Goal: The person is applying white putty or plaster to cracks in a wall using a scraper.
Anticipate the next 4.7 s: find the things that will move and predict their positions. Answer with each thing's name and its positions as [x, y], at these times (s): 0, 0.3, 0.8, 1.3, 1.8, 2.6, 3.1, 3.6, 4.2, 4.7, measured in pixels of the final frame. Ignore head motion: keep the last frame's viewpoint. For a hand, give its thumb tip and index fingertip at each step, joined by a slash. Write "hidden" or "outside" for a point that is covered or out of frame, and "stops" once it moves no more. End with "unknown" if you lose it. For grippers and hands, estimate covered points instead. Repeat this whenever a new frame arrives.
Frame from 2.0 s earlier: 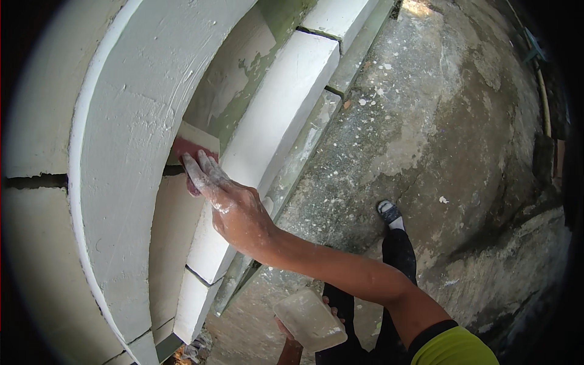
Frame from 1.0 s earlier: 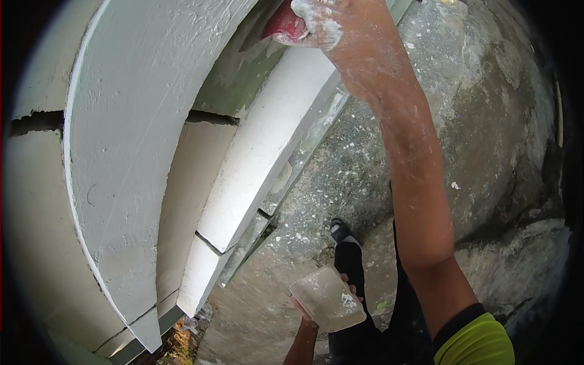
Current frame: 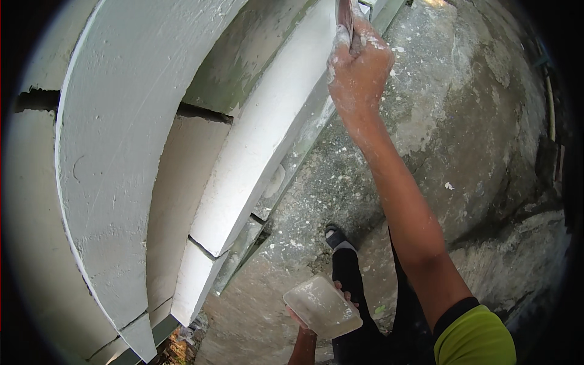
red putty scraper: [344, 16] [192, 134] [208, 118] [215, 91] [225, 98] [273, 61] [302, 43] [250, 56] [431, 319] [492, 364]
rectangular plastic putty tub: [322, 308] [324, 306] [329, 304] [328, 304] [330, 300] [328, 299] [331, 299] [328, 297] [368, 291] [445, 304]
left hand: [282, 308]/[327, 280] [283, 306]/[328, 279] [289, 304]/[333, 277] [291, 304]/[330, 275] [291, 299]/[332, 273] [290, 299]/[331, 272] [294, 298]/[332, 273] [289, 295]/[330, 270] [302, 300]/[344, 258] [358, 337]/[432, 266]
right hand: [334, 39]/[333, 19] [211, 178]/[176, 153] [242, 157]/[214, 124] [248, 123]/[210, 102] [262, 129]/[245, 87] outside [293, 38]/[299, 47] [228, 87]/[254, 109] [451, 318]/[450, 279] unknown

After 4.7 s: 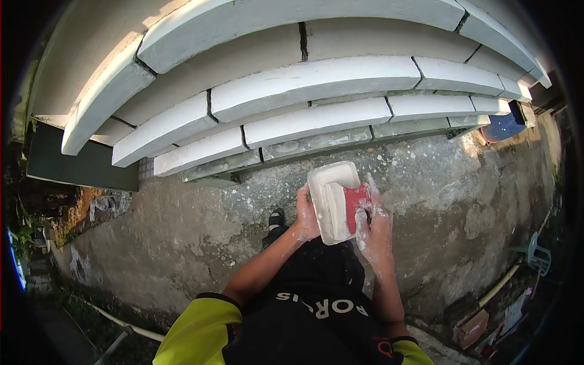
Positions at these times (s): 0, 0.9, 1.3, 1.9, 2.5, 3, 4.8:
red putty scraper: [349, 207] [304, 230] [285, 242] [267, 250] [290, 247] [298, 245] [356, 125]
rectangular plastic putty tub: [337, 203] [299, 224] [277, 242] [274, 246] [290, 246] [293, 246] [286, 219]
left hand: [305, 183]/[340, 182] [264, 217]/[296, 201] [243, 231]/[278, 220] [242, 232]/[277, 224] [255, 231]/[291, 220] [257, 230]/[295, 220] [271, 203]/[297, 210]
right hand: [362, 212]/[369, 179] [308, 225]/[305, 201] [294, 245]/[295, 220] [283, 258]/[283, 235] [302, 249]/[313, 223] [309, 246]/[316, 219] [361, 137]/[367, 128]

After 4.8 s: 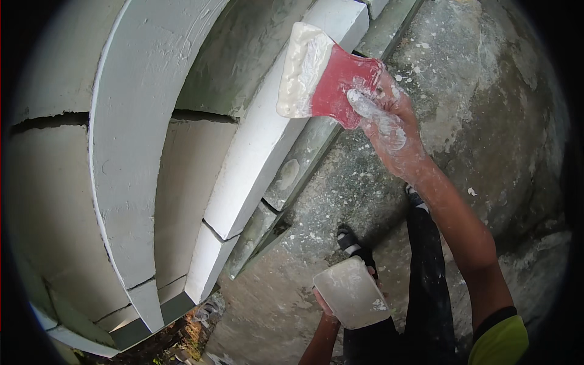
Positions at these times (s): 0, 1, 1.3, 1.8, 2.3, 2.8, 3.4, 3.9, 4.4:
red putty scraper: [328, 80] [239, 41] [268, 23] outside [321, 16] [291, 42] [251, 25] outside outside
rectangular plastic putty tub: [351, 293] [321, 302] [328, 299] [327, 297] [322, 300] [319, 299] [322, 300] [323, 302] [339, 294]
left hand: [316, 288]/[359, 265] [292, 295]/[335, 278] [297, 290]/[343, 274] [294, 286]/[340, 273] [290, 290]/[336, 278] [289, 286]/[331, 273] [290, 291]/[333, 277] [292, 291]/[332, 277] [317, 285]/[347, 269]
right hand: [358, 94]/[352, 66] [251, 77]/[233, 45] [321, 4]/outside [333, 30]/outside [314, 56]/[321, 19] [287, 76]/[292, 33] [263, 59]/[253, 27] outside outside

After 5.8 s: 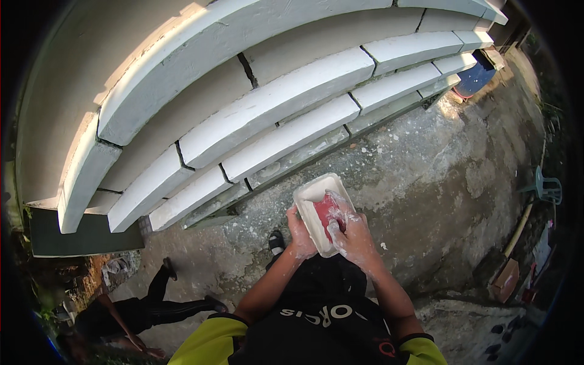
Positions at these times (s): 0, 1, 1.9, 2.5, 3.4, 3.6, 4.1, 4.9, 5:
red putty scraper: [326, 215] [247, 241] [310, 225] [327, 243] [351, 267] [351, 250] [333, 164] [292, 109] [296, 118]
rectangular plastic putty tub: [326, 214] [260, 238] [298, 234] [316, 255] [340, 274] [341, 252] [343, 227] [359, 229] [359, 228]
left hand: [292, 204]/[326, 195] [228, 221]/[264, 216] [257, 228]/[295, 210] [274, 265]/[300, 234] [309, 286]/[322, 259] [315, 268]/[324, 242] [324, 239]/[331, 221] [340, 231]/[352, 222] [340, 231]/[352, 222]
right hand: [333, 225]/[333, 195] [253, 245]/[256, 222] [319, 224]/[315, 198] [334, 240]/[327, 217] [361, 266]/[351, 251] [359, 245]/[351, 232] [346, 171]/[341, 160] [306, 120]/[288, 120] [311, 127]/[294, 128]

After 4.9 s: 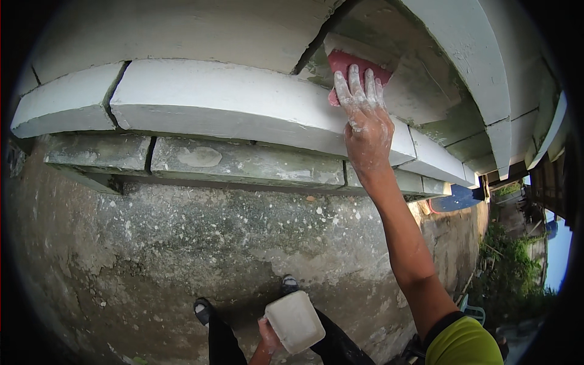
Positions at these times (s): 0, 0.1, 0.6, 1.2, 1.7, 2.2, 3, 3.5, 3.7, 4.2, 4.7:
red putty scraper: [358, 66] [360, 83] [384, 70] [411, 43] [407, 73] [422, 91] [464, 107] [437, 112] [394, 118] [329, 45] [403, 259]
right hand: [354, 108]/[337, 76] [361, 125]/[348, 94] [374, 115]/[364, 83] [393, 104]/[382, 63] [404, 120]/[391, 82] [424, 132]/[415, 95] [459, 144]/[461, 115] [423, 119]/[428, 109] [398, 147]/[409, 118] [295, 83]/[325, 45] [410, 276]/[427, 246]

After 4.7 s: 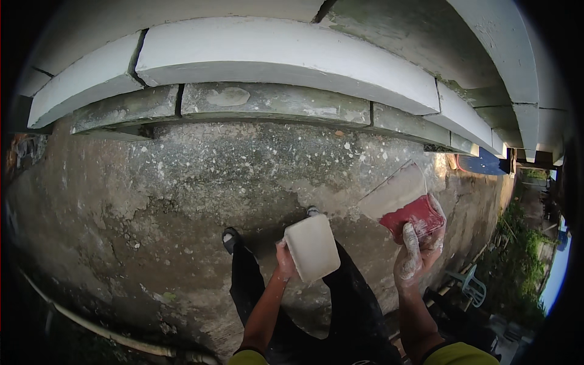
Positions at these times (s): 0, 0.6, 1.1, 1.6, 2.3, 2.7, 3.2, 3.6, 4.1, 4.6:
red putty scraper: [405, 208] [396, 332] [448, 350] [485, 322] outside outside outside outside outside outside
rectangular plastic putty tub: [312, 247] [372, 302] [415, 333] [451, 329] outside outside outside outside outside [271, 322]
left hand: [281, 238]/[299, 231] [332, 295]/[369, 273] [381, 363]/[417, 298] [429, 363]/[462, 299] outside outside outside/[226, 359] outside/[335, 326] [259, 353]/[326, 341] [212, 256]/[309, 271]
right hand: [409, 225]/[429, 201] [402, 336]/[427, 299] [463, 346]/[481, 297] [490, 319]/[513, 277] outside outside outside/[425, 363] outside/[420, 355] outside outside/[399, 353]

